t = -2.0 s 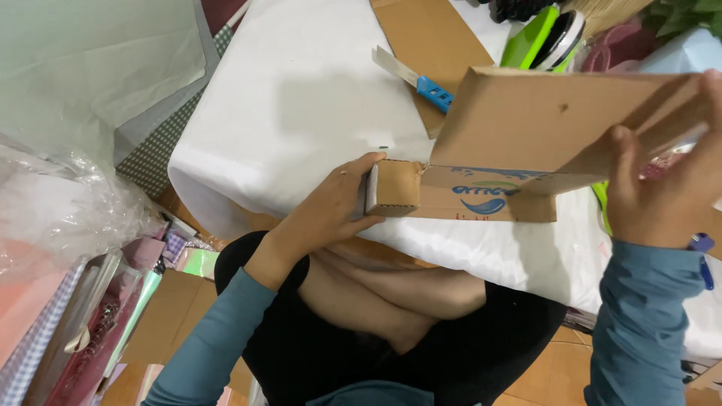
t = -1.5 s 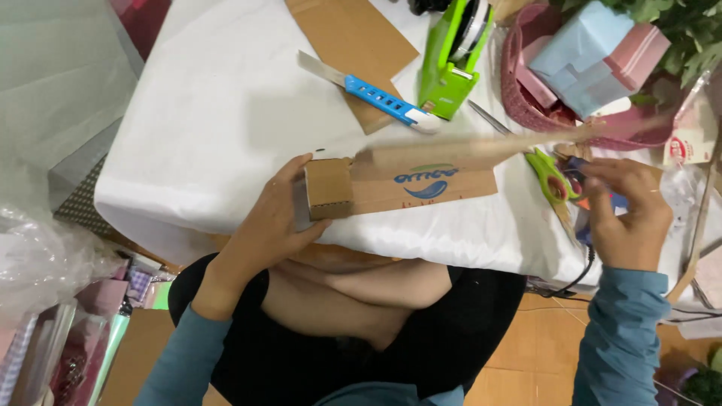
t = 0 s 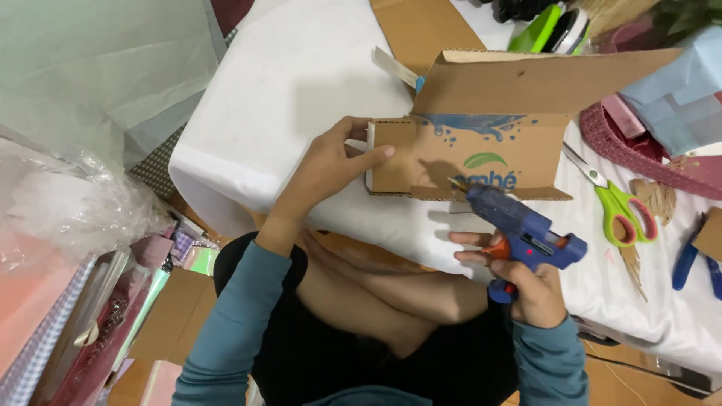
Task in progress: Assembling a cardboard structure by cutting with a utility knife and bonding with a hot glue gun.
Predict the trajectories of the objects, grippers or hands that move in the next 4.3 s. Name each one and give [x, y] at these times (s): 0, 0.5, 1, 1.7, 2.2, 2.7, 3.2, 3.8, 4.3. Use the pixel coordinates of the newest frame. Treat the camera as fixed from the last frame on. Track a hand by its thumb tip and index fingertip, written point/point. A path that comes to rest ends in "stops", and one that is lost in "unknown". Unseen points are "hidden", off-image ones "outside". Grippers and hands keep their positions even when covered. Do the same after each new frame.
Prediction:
folded cardboard structure with ombé logo: [479, 135] [455, 147] [449, 146] [446, 147] [438, 145] [447, 146] [450, 147] [448, 144] [446, 142]
blue hot glue gun: [523, 229] [487, 214] [487, 221] [474, 263] [475, 263] [484, 264] [481, 263] [478, 260] [478, 255]
left hand: [396, 148]/[372, 125] [393, 180]/[373, 132] [394, 187]/[377, 149] [392, 185]/[380, 147] [386, 180]/[390, 159] [383, 242]/[386, 176] [379, 222]/[382, 176] [385, 217]/[381, 182] [388, 205]/[376, 183]
right hand: [489, 267]/[485, 247] [457, 251]/[457, 229] [462, 250]/[452, 226] [457, 277]/[452, 254] [456, 278]/[453, 257] [466, 282]/[464, 278] [464, 282]/[458, 273] [463, 282]/[459, 262] [462, 275]/[458, 264]

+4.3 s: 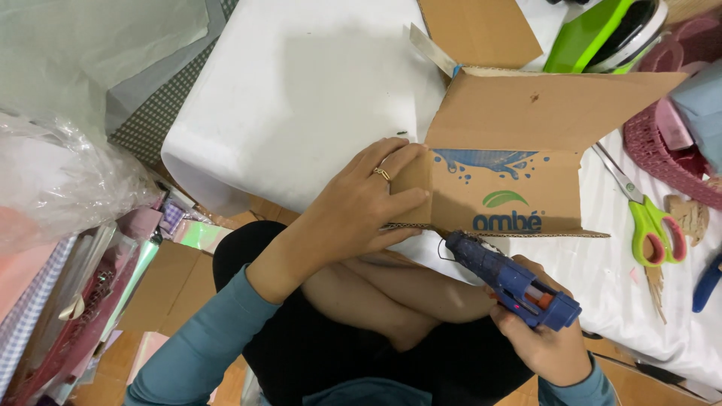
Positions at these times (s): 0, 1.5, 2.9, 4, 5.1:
folded cardboard structure with ombé logo: [502, 161] [507, 162] [507, 173] [478, 169] [499, 203]
blue hot glue gun: [514, 282] [536, 280] [543, 289] [663, 227] [680, 237]
left hand: [423, 226]/[413, 201] [422, 235]/[418, 186] [410, 250]/[414, 166] [360, 219]/[378, 158] [373, 222]/[382, 185]
right hand: [495, 304]/[492, 291] [511, 302]/[506, 286] [520, 310]/[514, 295] [658, 239]/[664, 255] [414, 200]/[409, 138]

